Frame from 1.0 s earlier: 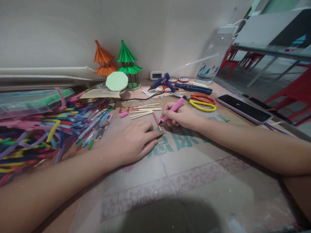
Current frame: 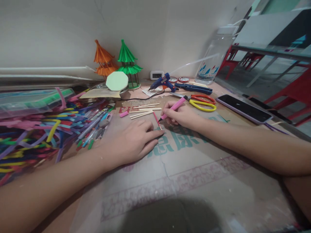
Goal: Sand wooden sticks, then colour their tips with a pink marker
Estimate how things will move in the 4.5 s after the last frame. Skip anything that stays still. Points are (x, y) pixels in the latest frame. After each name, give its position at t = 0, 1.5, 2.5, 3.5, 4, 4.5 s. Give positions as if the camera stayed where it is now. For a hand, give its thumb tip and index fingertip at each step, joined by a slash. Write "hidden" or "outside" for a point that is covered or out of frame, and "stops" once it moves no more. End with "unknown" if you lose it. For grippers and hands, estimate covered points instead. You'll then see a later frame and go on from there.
pink marker: (173, 109) (176, 112) stops
left hand: (158, 141)/(163, 134) (156, 124)/(160, 123) stops
right hand: (162, 112)/(165, 116) (164, 115)/(165, 117) (165, 115)/(169, 118) (168, 120)/(171, 121) (167, 117)/(171, 119) (167, 119)/(170, 121)

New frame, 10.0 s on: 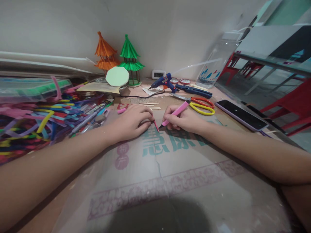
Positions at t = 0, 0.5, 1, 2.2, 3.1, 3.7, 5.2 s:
right hand: (162, 120)/(166, 122) (162, 119)/(165, 122) (162, 120)/(165, 122) (162, 120)/(166, 123) (162, 121)/(163, 125) (162, 122)/(164, 125) (164, 110)/(165, 115)

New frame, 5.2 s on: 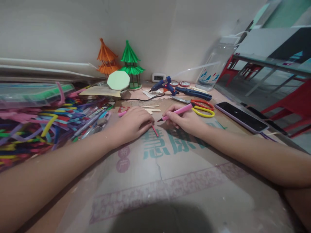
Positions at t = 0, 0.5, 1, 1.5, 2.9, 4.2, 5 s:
thin plain wooden stick: hidden (141, 115) (144, 117) (164, 134) (161, 131) stops
left hand: (153, 124)/(154, 125) (131, 103)/(129, 106) (141, 119)/(135, 120) (157, 130)/(157, 130) (156, 137)/(163, 136) stops
right hand: (164, 113)/(165, 118) (166, 108)/(168, 114) (165, 110)/(167, 116) (165, 110)/(160, 113) (164, 111)/(167, 114) (164, 110)/(167, 115) (165, 116)/(167, 119)

